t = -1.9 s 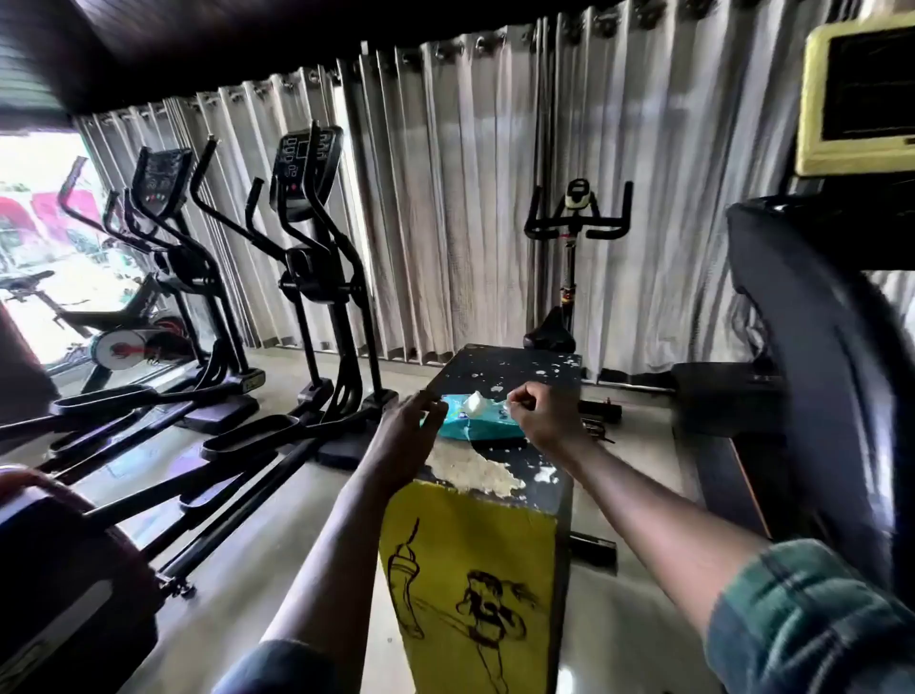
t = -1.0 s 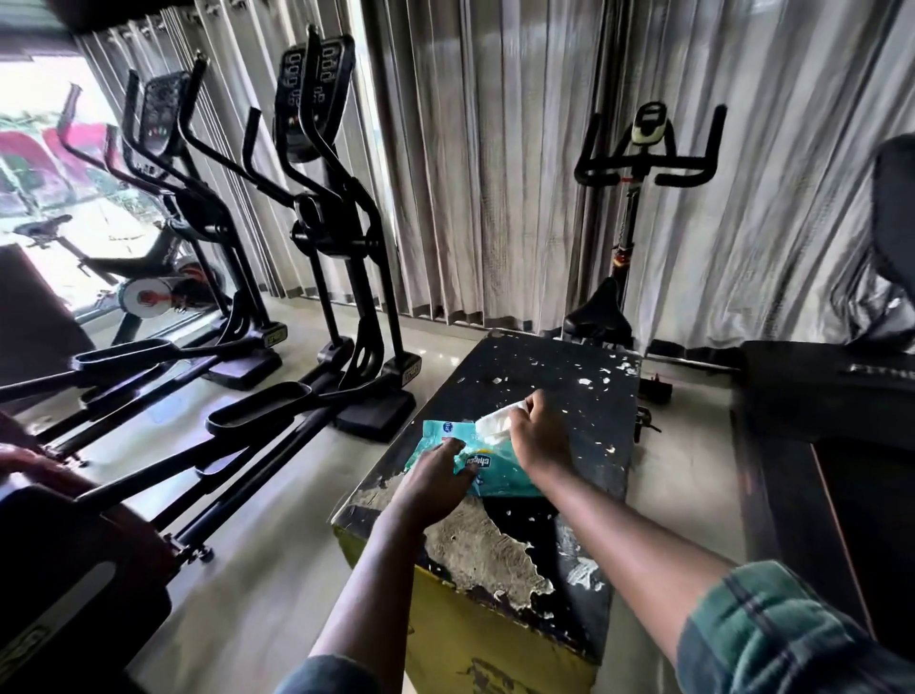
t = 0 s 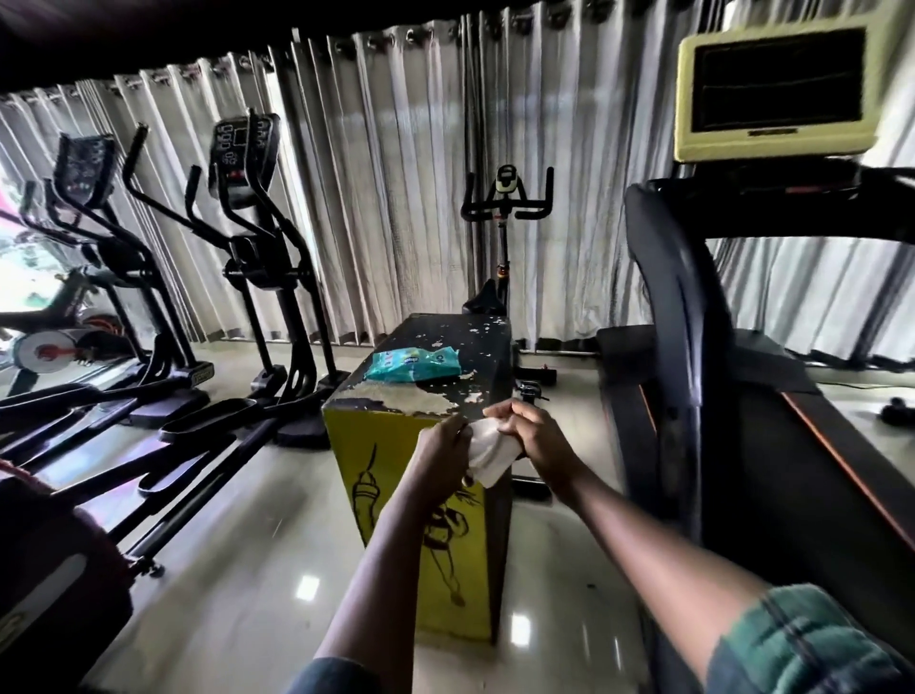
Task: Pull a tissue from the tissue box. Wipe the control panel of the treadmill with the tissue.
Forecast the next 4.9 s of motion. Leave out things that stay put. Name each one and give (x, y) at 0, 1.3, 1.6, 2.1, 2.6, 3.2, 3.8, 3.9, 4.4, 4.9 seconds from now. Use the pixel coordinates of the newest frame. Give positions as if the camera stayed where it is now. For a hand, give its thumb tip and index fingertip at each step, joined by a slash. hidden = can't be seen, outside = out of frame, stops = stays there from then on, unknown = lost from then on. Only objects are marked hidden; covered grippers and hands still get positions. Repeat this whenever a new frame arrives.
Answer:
white tissue: (490, 449) hidden hidden hidden outside outside outside outside (816, 136) (766, 144)

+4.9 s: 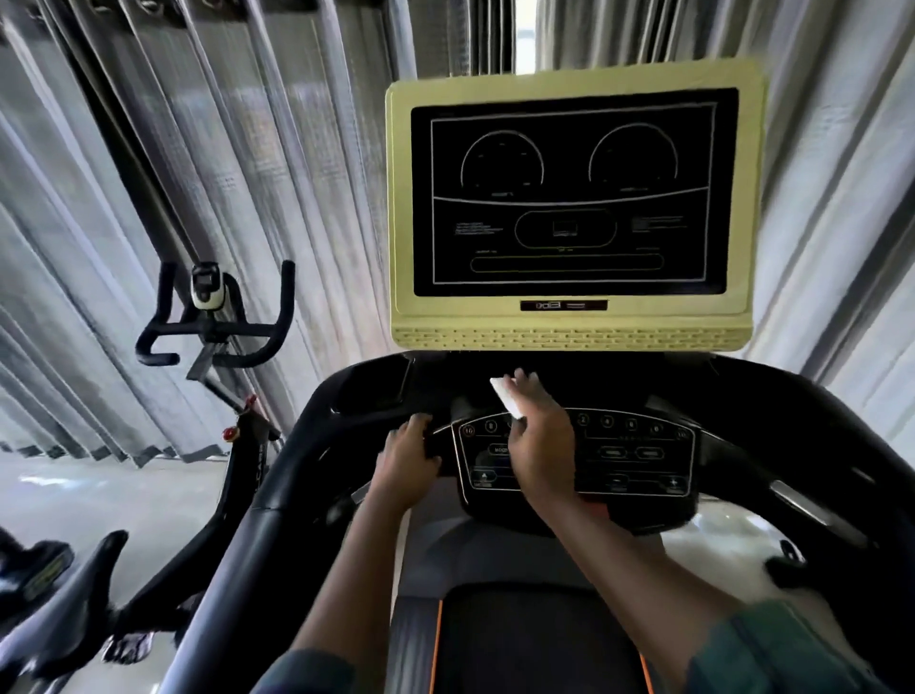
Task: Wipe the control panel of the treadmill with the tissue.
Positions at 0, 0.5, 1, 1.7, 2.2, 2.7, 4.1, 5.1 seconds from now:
white tissue: (508, 396) (495, 428) (469, 427) (494, 421) (480, 437) (514, 421) (519, 426) (570, 418)
left hand: (436, 460)/(428, 421) (428, 477)/(426, 429) (428, 475)/(425, 428) (432, 479)/(425, 439) (434, 472)/(434, 435) (439, 472)/(433, 437) (437, 457)/(433, 441) (440, 456)/(435, 441)
right hand: (526, 424)/(514, 379) (479, 464)/(478, 415) (459, 454)/(466, 413) (478, 443)/(492, 409) (467, 465)/(473, 424) (493, 444)/(513, 413) (499, 447)/(514, 414) (555, 440)/(568, 405)

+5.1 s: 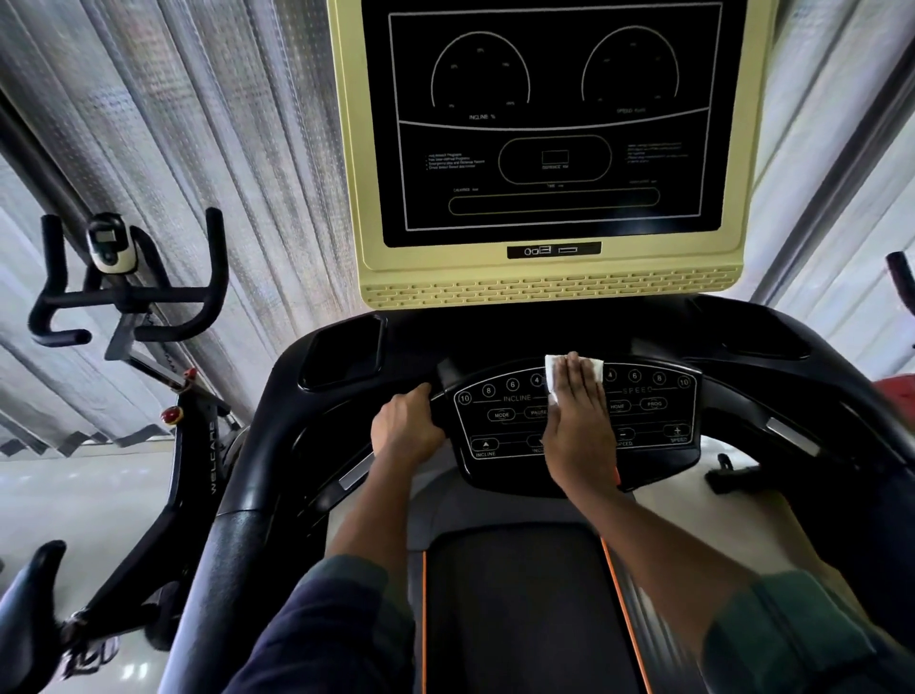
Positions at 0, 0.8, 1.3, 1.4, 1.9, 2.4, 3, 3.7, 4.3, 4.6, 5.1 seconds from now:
white tissue: (573, 375) (603, 380) (640, 368) (639, 378) (672, 370) (678, 396) (682, 388) (675, 398) (650, 413) (653, 400) (625, 407)
right hand: (561, 400)/(570, 361) (582, 402)/(597, 366) (617, 388)/(637, 354) (614, 396)/(637, 365) (649, 389)/(670, 360) (648, 411)/(677, 385) (657, 404)/(682, 379) (647, 416)/(673, 389) (623, 428)/(650, 400) (622, 417)/(652, 389) (601, 424)/(623, 394)

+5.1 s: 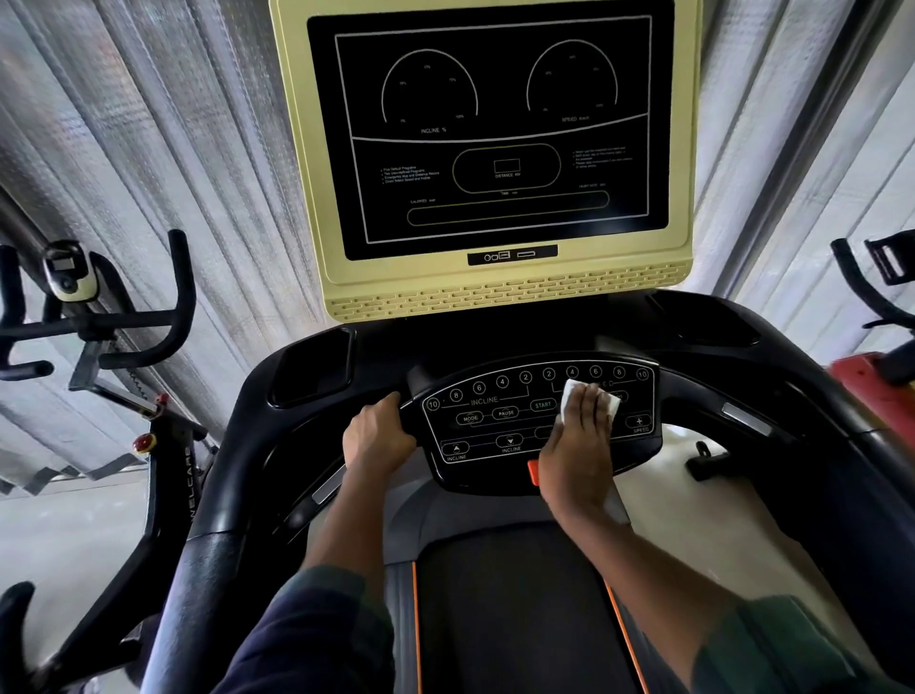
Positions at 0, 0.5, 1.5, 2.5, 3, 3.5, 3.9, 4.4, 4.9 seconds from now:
white tissue: (589, 402) (581, 385) (549, 391) (468, 406) (455, 428) (467, 444) (493, 433) (526, 423) (562, 409)
right hand: (567, 420)/(587, 390) (564, 407)/(576, 374) (533, 413)/(547, 379) (457, 438)/(459, 395) (446, 466)/(444, 419) (450, 478)/(456, 433) (470, 458)/(488, 422) (507, 447)/(524, 412) (539, 430)/(560, 400)

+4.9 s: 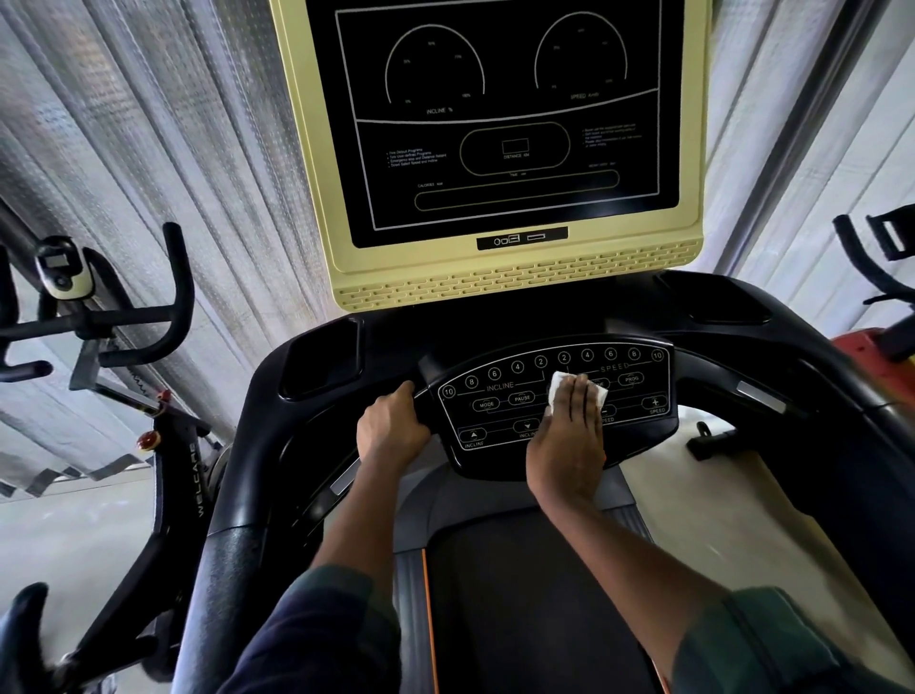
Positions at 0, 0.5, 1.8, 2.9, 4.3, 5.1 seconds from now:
white tissue: (578, 392) (600, 387) (664, 413) (614, 436) (483, 460) (448, 412)
left hand: (417, 426)/(411, 409) (414, 428)/(411, 411) (418, 428)/(412, 410) (417, 427)/(412, 410) (420, 440)/(410, 410) (404, 443)/(393, 428)
right hand: (556, 414)/(576, 384) (572, 408)/(600, 378) (642, 429)/(670, 410) (590, 451)/(607, 426) (475, 497)/(466, 454) (456, 454)/(431, 410)

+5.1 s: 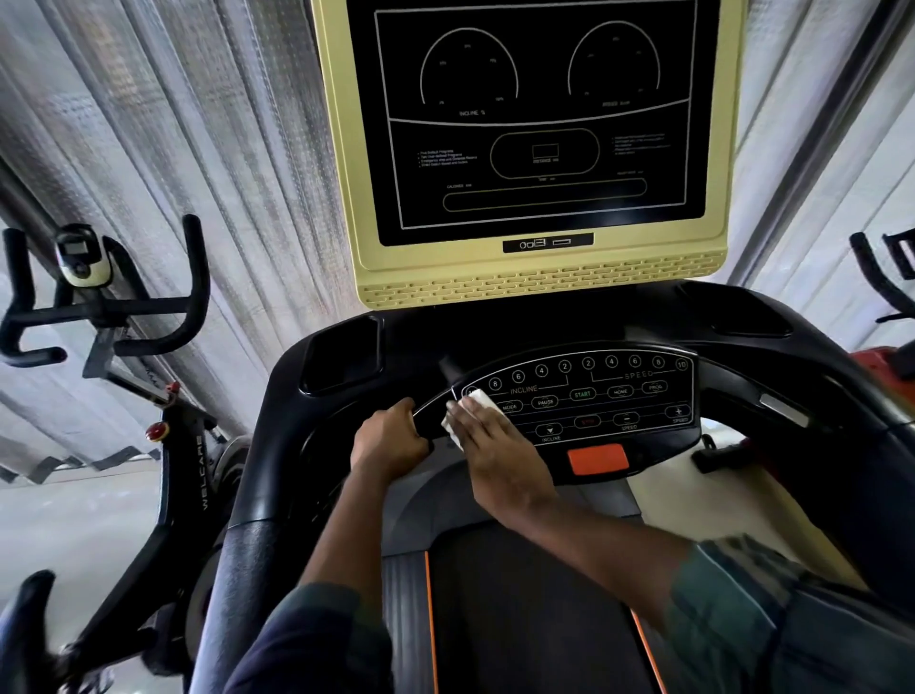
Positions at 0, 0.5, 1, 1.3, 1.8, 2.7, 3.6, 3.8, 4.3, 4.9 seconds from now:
white tissue: (472, 414) (461, 385) (460, 358) (445, 364) (445, 363) (467, 360) (475, 341) (487, 334) (527, 323) (504, 346)
left hand: (425, 443)/(414, 428) (426, 440)/(413, 423) (428, 440)/(413, 418) (427, 440)/(414, 412) (427, 439)/(416, 417) (429, 441)/(417, 424) (452, 429)/(450, 406) stops
right hand: (479, 456)/(454, 411) (466, 422)/(449, 378) (445, 367)/(461, 371) (433, 373)/(436, 357) (425, 370)/(440, 354) (445, 373)/(463, 350) (448, 344)/(470, 333) (461, 335)/(482, 326) (495, 319)/(516, 319) (484, 352)/(501, 344)

